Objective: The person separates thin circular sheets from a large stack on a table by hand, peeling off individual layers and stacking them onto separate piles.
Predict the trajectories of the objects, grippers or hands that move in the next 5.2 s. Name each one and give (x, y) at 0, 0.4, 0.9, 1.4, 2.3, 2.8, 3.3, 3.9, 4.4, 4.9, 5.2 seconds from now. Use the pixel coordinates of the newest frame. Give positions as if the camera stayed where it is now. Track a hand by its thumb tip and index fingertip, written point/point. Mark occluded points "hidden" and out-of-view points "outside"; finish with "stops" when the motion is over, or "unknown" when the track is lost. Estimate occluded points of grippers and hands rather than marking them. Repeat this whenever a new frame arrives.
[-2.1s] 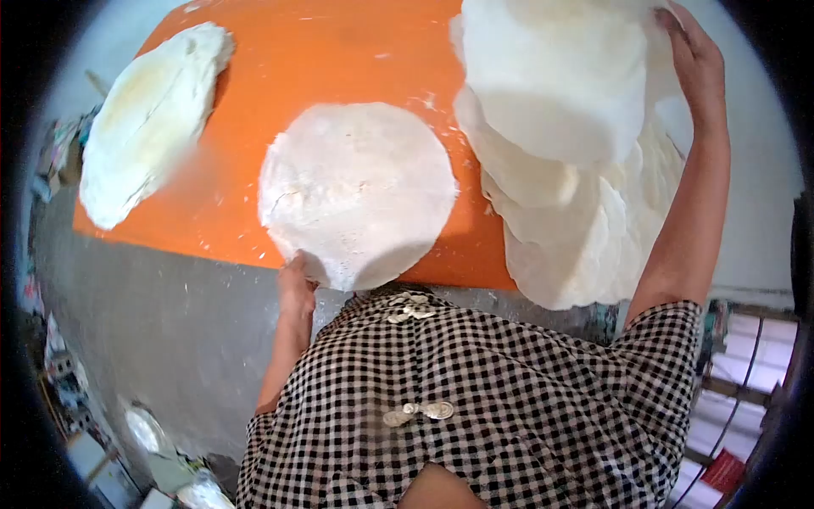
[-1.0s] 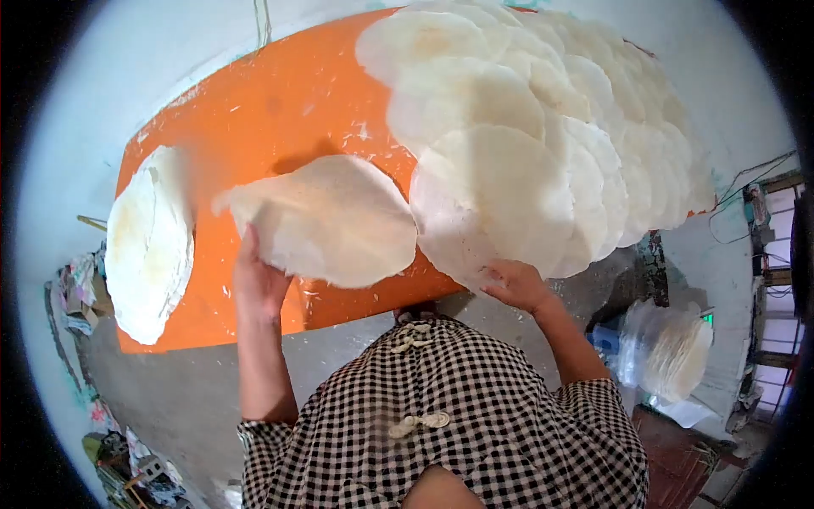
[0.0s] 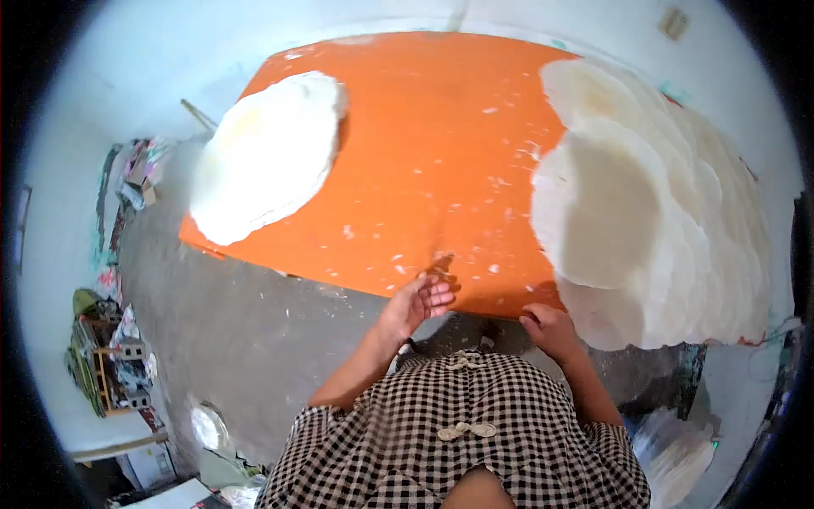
large stack of thin round sheets: (267, 155) (267, 155) (267, 155) (320, 110) (299, 67) (334, 95) (413, 50) (353, 100) (364, 112) stops
small bunch of thin round sheets: hidden hidden hidden hidden hidden hidden hidden hidden hidden (386, 138) (391, 61)
left hand: (421, 274)/(440, 281) (374, 300)/(398, 295) (306, 239)/(323, 232) (297, 197)/(314, 199) (285, 88)/(288, 87) (268, 154)/(279, 155) (403, 19)/(369, 5) (260, 163)/(295, 149) (329, 170)/(335, 177) (330, 162)/(331, 162) (353, 171)/(344, 157)
right hand: (524, 319)/(527, 310) (474, 241)/(464, 247) (392, 166)/(385, 174) (398, 154)/(386, 168) (401, 148)/(391, 159) (349, 128)/(337, 133) (379, 27)/(376, 36) (408, 85)/(424, 66) (425, 152)/(442, 123) (435, 195)/(423, 184) (446, 58)/(456, 61)

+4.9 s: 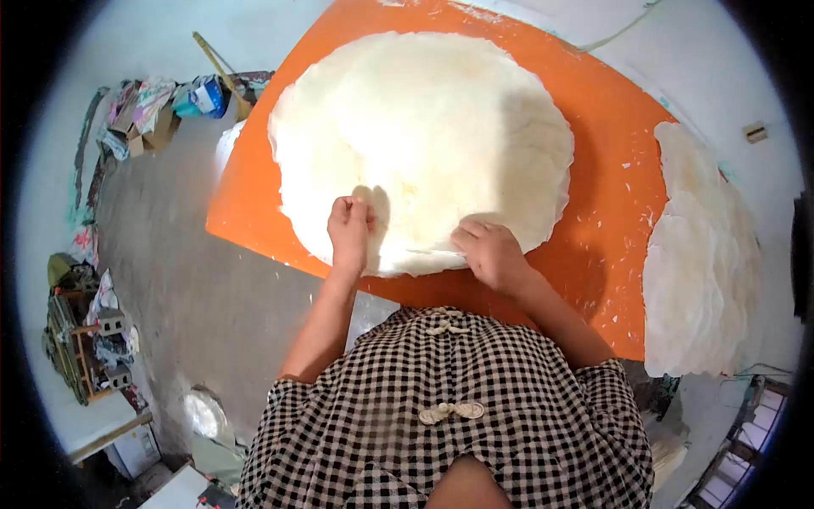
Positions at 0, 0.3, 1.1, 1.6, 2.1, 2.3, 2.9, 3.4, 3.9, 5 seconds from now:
small bunch of thin round sheets: (426, 185) (450, 117) (429, 64) (421, 102) (436, 88) (426, 35) (376, 145) (388, 94) (374, 79) (410, 188)
left hand: (365, 204)/(365, 202) (392, 219)/(380, 200) (363, 163)/(369, 161) (362, 147)/(364, 154) (416, 70)/(416, 79) (395, 22)/(406, 34) (391, 249)/(395, 236) (378, 243)/(390, 240) (340, 240)/(357, 234) (358, 232)/(375, 227)
right hand: (472, 251)/(461, 238) (512, 130)/(523, 136) (439, 91)/(437, 91) (458, 166)/(457, 165) (449, 141)/(458, 105) (492, 85)/(477, 53) (369, 171)/(370, 174) (407, 68)/(417, 74) (432, 139)/(408, 126) (504, 203)/(529, 183)

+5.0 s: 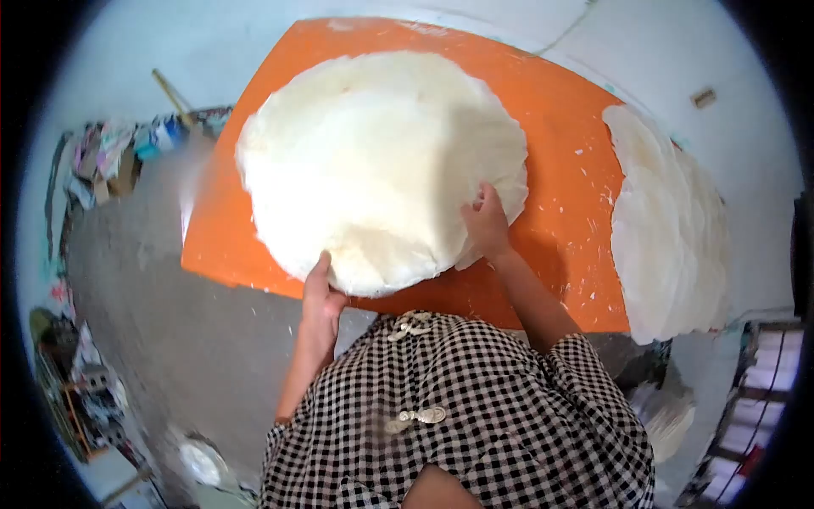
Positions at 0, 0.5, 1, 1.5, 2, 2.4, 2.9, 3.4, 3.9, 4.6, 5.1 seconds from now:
small bunch of thin round sheets: (369, 204) (382, 196) (360, 204) (362, 204) (367, 205) (363, 199) (379, 49) (338, 167) (341, 177) (342, 175) (303, 26)
left hand: (326, 251)/(341, 245) (319, 255)/(335, 248) (298, 258)/(321, 249) (285, 269)/(317, 248) (311, 257)/(329, 246) (315, 244)/(335, 239) (287, 246)/(303, 242) (289, 270)/(293, 265) (300, 253)/(299, 254) (299, 245)/(303, 241) (271, 197)/(284, 190)
right hand: (459, 204)/(480, 183) (476, 183)/(477, 184) (445, 165)/(443, 164) (440, 208)/(439, 209) (441, 250)/(441, 247) (391, 283)/(384, 251) (419, 11)/outside (354, 226)/(349, 226) (344, 247)/(343, 244) (374, 230)/(372, 212) (315, 74)/(314, 75)

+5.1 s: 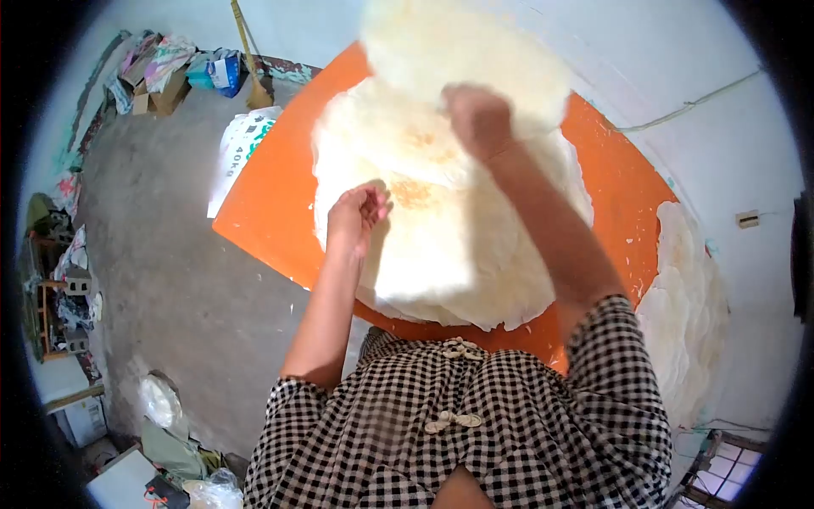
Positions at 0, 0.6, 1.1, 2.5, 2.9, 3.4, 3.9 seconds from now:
small bunch of thin round sheets: (464, 57) (435, 114) (438, 116) (433, 210) (467, 107) (488, 148) (495, 140)
left hand: (362, 191)/(377, 191) (367, 161)/(375, 163) (377, 145)/(380, 150) (369, 251)/(371, 255) (376, 249)/(388, 255) (407, 212)/(419, 215) (413, 190)/(414, 193)
right hand: (457, 105)/(455, 105) (419, 161)/(421, 159) (417, 165)/(420, 152) (418, 279)/(421, 252) (513, 92)/(524, 81) (501, 185)/(500, 184) (494, 175)/(498, 169)

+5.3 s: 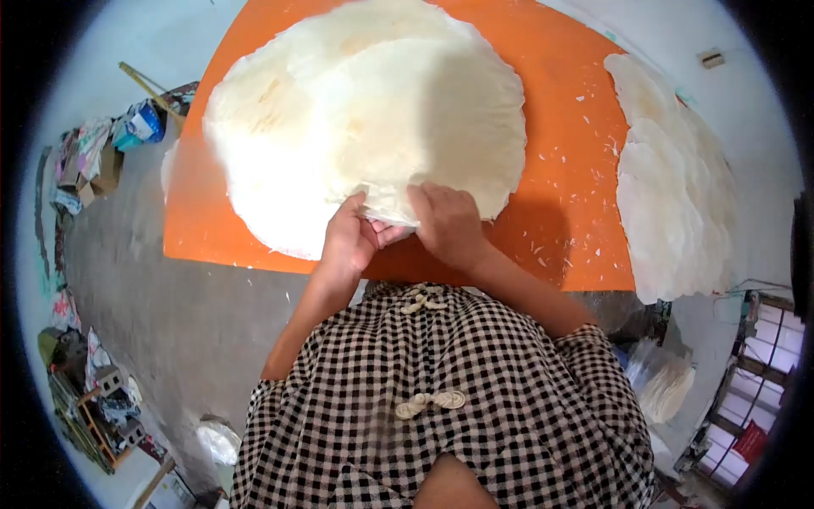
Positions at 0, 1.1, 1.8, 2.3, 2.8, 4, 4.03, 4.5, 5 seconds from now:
small bunch of thin round sheets: (420, 130) (520, 176) (521, 181) (508, 179) (531, 186) (574, 222) stops
small bunch of thin round sheets: hidden hidden hidden hidden hidden (410, 0) (403, 15) outside (302, 97)
left hand: (357, 186)/(382, 188) (450, 164)/(451, 164) (439, 158)/(440, 158) (439, 171)/(432, 167) (463, 214)/(460, 217) (342, 176)/(353, 174) (331, 182)/(342, 179) (274, 197)/(282, 197) (279, 188)/(283, 191)
right hand: (424, 214)/(419, 191) (526, 237)/(525, 228) (582, 243)/(586, 241) (539, 226)/(576, 223) (499, 232)/(521, 208) (443, 24)/(433, 17) (433, 40)/(423, 35) (362, 4)/(359, 0) (330, 166)/(320, 160)

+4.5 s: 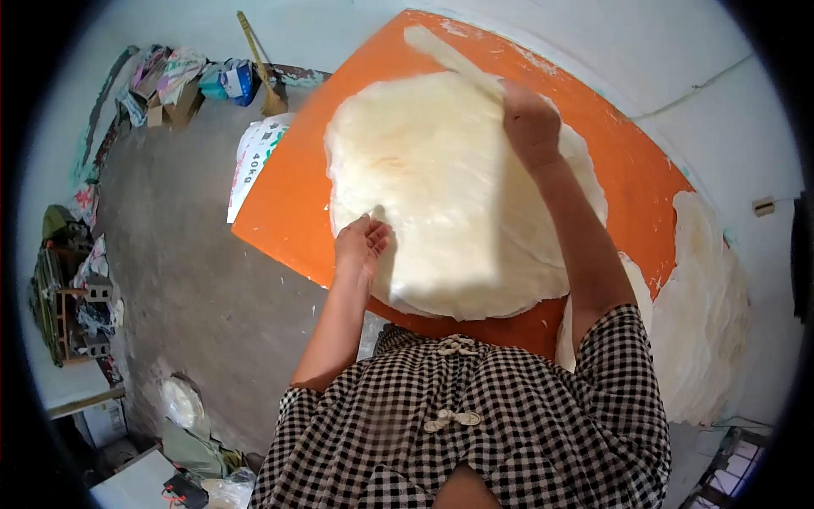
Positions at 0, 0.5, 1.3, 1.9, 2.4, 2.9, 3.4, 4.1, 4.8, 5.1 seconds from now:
small bunch of thin round sheets: (468, 70) (422, 145) (483, 43) (545, 182) (539, 180) (563, 115) (472, 216) (522, 170) (493, 125) (489, 130)
left hand: (365, 216)/(371, 219) (372, 211)/(375, 215) (447, 199)/(459, 208) (476, 212)/(477, 212) (500, 193)/(497, 196) (367, 249)/(363, 248) (402, 248)/(401, 253) (412, 226)/(426, 239) (416, 157)/(423, 160) (419, 155)/(424, 162)
right hand: (502, 95)/(500, 90) (426, 212)/(420, 203) (549, 28)/(551, 24) (526, 240)/(526, 226) (499, 231)/(514, 213) (586, 159)/(585, 152) (459, 277)/(454, 258) (555, 176)/(561, 181) (489, 167)/(488, 167) (463, 171)/(468, 171)

